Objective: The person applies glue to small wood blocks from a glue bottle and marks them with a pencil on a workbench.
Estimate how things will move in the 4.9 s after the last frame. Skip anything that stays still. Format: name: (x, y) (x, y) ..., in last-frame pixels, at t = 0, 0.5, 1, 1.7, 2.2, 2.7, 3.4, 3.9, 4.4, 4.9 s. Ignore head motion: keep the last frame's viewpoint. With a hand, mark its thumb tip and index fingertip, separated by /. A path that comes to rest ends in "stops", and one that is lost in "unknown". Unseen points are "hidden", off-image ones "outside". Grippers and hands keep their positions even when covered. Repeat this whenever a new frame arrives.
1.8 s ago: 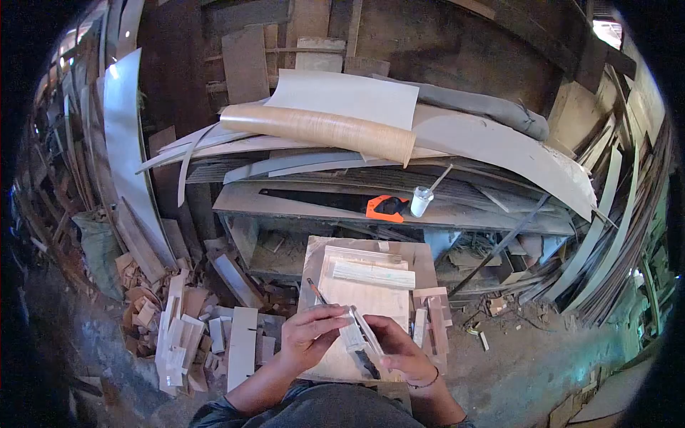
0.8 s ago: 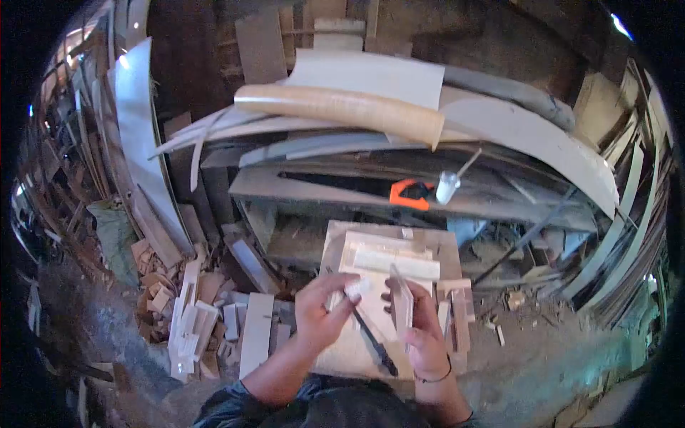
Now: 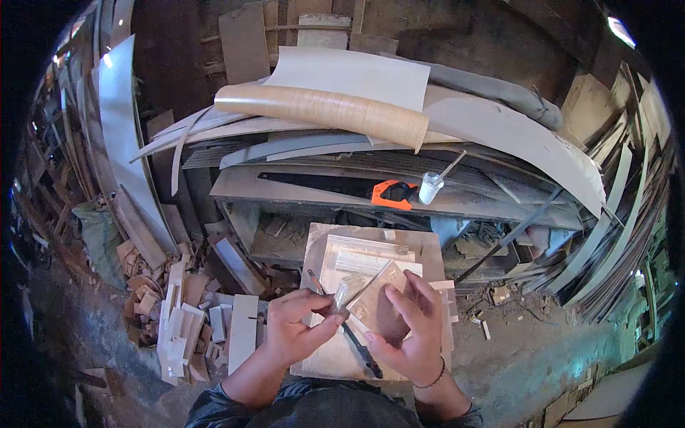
small layered wood block: (346, 293) (348, 300) (354, 320) (356, 340) (358, 343) (359, 333) (363, 335) (363, 339) (360, 345) (361, 350)
thin plywood panel: (380, 301) (372, 310) (376, 315) (377, 337) (375, 338) (377, 331) (379, 334) (378, 339) (375, 345) (376, 351)
left hand: (341, 319)/(334, 304) (341, 319)/(336, 301) (343, 317)/(347, 307) (350, 340)/(353, 332) (350, 340)/(355, 332) (364, 377)/(358, 310) (370, 374)/(371, 303) (374, 380)/(377, 305) (372, 383)/(370, 309) (371, 389)/(364, 316)
right hand: (372, 335)/(390, 289) (374, 342)/(375, 294) (389, 357)/(372, 301) (383, 381)/(377, 321) (376, 380)/(376, 326) (372, 370)/(381, 320) (372, 377)/(383, 323) (374, 374)/(384, 314) (369, 381)/(380, 320) (367, 384)/(381, 326)

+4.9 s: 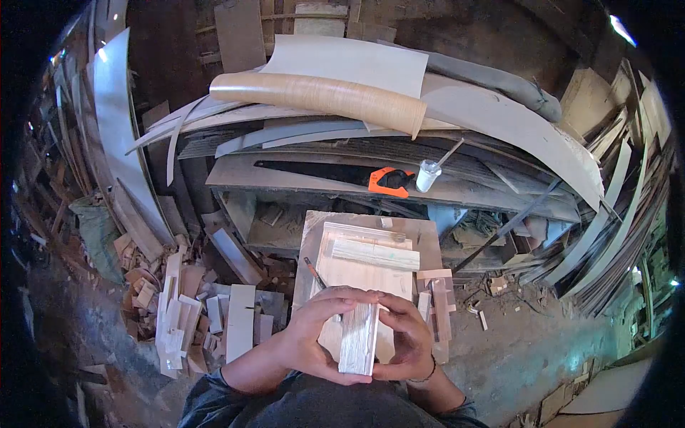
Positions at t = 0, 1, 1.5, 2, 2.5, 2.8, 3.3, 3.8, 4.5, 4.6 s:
small layered wood block: (358, 338) (348, 332) (352, 323) (355, 320) (360, 326) (350, 322) (359, 325) (359, 313) (356, 299) (356, 299)
thin plywood panel: (372, 339) (363, 333) (368, 324) (370, 322) (376, 328) (366, 324) (345, 323) (341, 312) (339, 298) (338, 299)
left hand: (368, 379)/(359, 303) (360, 373)/(345, 288) (364, 364)/(359, 273) (362, 361)/(362, 273) (370, 369)/(356, 276) (364, 368)/(345, 269) (366, 363)/(359, 274) (369, 352)/(353, 266) (369, 333)/(340, 250) (369, 332)/(341, 250)
right hand: (364, 374)/(378, 314) (358, 370)/(366, 311) (358, 363)/(372, 299) (362, 361)/(372, 315) (365, 366)/(380, 312) (384, 370)/(380, 303) (390, 359)/(379, 299) (381, 363)/(373, 303) (384, 366)/(367, 314) (388, 367)/(366, 315)

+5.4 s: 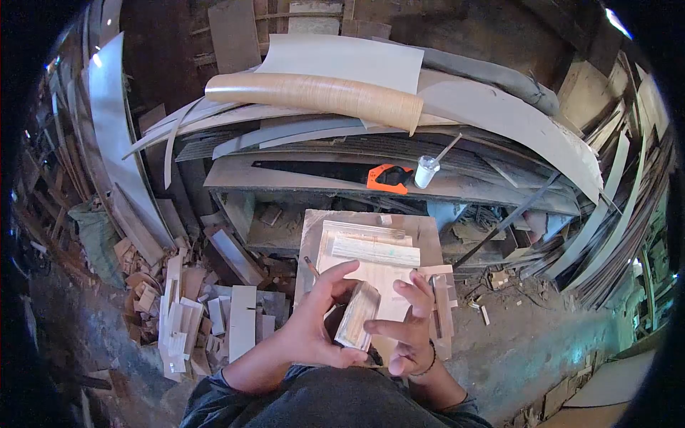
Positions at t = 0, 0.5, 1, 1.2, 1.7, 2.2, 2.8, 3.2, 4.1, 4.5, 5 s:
small layered wood block: (358, 317) (352, 326) (352, 309) (344, 298) (356, 304) (357, 305) (367, 323) (366, 324) (369, 332) (370, 334) (372, 341)
thin plywood panel: (338, 316) (334, 320) (335, 307) (360, 298) (372, 305) (374, 306) (375, 310) (370, 309) (371, 316) (371, 318) (375, 326)
left hand: (364, 360)/(355, 263) (354, 375)/(353, 269) (362, 355)/(347, 257) (358, 346)/(338, 246) (369, 354)/(352, 258) (370, 356)/(356, 261) (355, 341)/(358, 291) (356, 345)/(345, 295) (366, 356)/(364, 311) (370, 360)/(364, 313) (369, 365)/(370, 319)
right hand: (395, 375)/(367, 326) (390, 354)/(376, 303) (386, 370)/(369, 316) (360, 360)/(383, 299) (350, 352)/(373, 282) (352, 351)/(374, 283) (401, 342)/(361, 308) (379, 356)/(385, 297) (379, 358)/(384, 309) (376, 360)/(384, 310) (374, 365)/(387, 320)

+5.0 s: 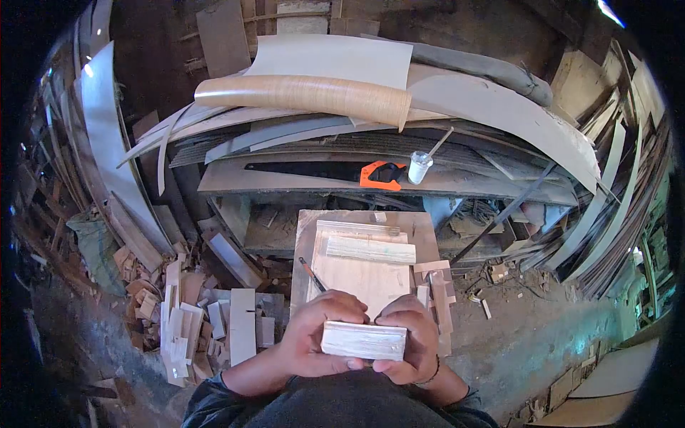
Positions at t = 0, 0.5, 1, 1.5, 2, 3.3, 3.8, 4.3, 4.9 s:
small layered wood block: (363, 342) (362, 342) (356, 347) (357, 354) (354, 349) (342, 367) (350, 371) (348, 369) (333, 348)
thin plywood panel: (365, 327) (345, 331) (336, 339) (336, 344) (332, 341) (344, 352) (352, 356) (349, 355) (343, 367)
left hand: (360, 367)/(359, 320) (358, 364)/(362, 319) (353, 373)/(360, 330) (353, 378)/(359, 334) (354, 372)/(355, 331) (345, 391)/(343, 349) (353, 394)/(353, 355) (350, 390)/(352, 356) (330, 364)/(335, 330)
right hand: (366, 366)/(377, 320) (363, 362)/(379, 318) (385, 348)/(377, 324) (382, 356)/(376, 334) (373, 369)/(377, 329) (353, 387)/(362, 350) (359, 393)/(362, 356) (360, 394)/(369, 368) (367, 399)/(394, 350)

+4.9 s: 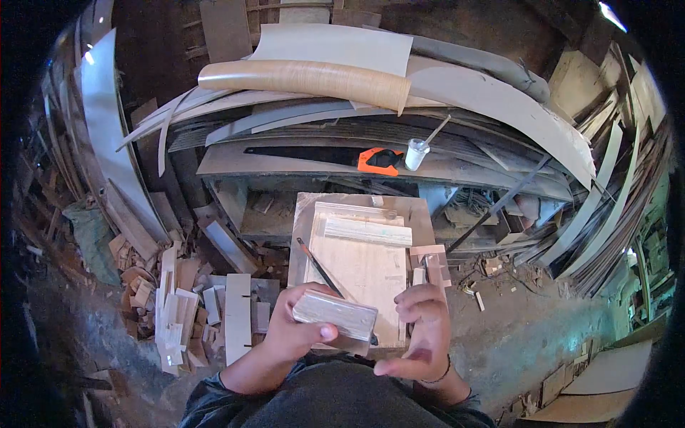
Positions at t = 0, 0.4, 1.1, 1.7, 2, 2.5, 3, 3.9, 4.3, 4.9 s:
small layered wood block: (334, 316) (332, 301) (333, 291) (338, 298) (348, 299) (378, 314) (382, 316) (363, 292) (355, 294) (355, 286)
thin plywood panel: (345, 336) (349, 333) (348, 325) (344, 285) (350, 284) (334, 291) (350, 297) (385, 260) (385, 265) (375, 251)
left hand: (332, 331)/(336, 298) (318, 307)/(338, 289) (315, 293)/(340, 281) (341, 314)/(337, 282) (350, 326)/(342, 269) (323, 305)/(326, 281) (323, 320)/(321, 281) (369, 313)/(357, 275) (373, 313)/(364, 277) (366, 304)/(349, 272)
right hand: (370, 367)/(396, 315) (361, 368)/(379, 305) (355, 357)/(370, 309) (372, 328)/(402, 265) (373, 325)/(403, 266) (378, 326)/(407, 270) (379, 333)/(392, 284) (391, 329)/(415, 291) (380, 338)/(366, 281) (382, 320)/(369, 280)

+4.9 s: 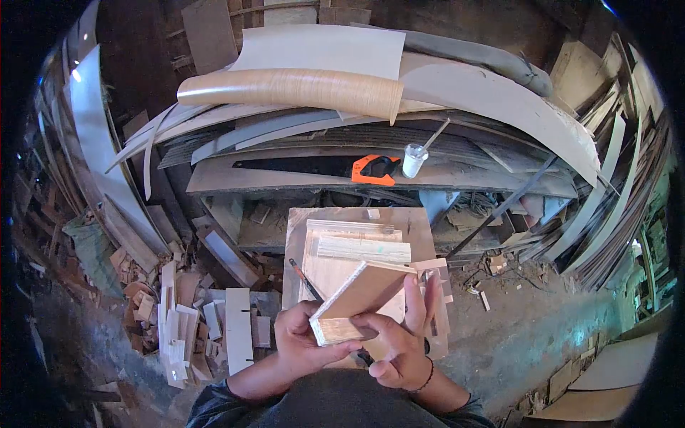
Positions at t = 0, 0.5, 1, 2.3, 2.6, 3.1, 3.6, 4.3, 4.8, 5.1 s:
small layered wood block: (342, 331) (320, 310) (335, 308) (335, 310) (333, 310) (344, 315) (344, 310) (349, 308) (355, 303) (363, 304)
thin plywood panel: (364, 292) (338, 269) (360, 274) (354, 272) (348, 272) (364, 279) (363, 274) (363, 272) (365, 272) (372, 277)
left hand: (353, 349)/(336, 315) (309, 315)/(316, 283) (315, 300)/(341, 286) (309, 300)/(338, 286) (306, 303)/(334, 289) (322, 309)/(349, 298) (327, 302)/(352, 293) (329, 301)/(353, 292) (329, 295)/(352, 290) (337, 295)/(370, 296)
right hand: (368, 373)/(358, 322) (416, 364)/(387, 317) (407, 375)/(361, 324) (361, 386)/(365, 332) (349, 370)/(358, 330) (368, 335)/(376, 324) (371, 326)/(377, 318) (372, 323)/(377, 322) (372, 319)/(386, 300) (376, 317)/(389, 290)

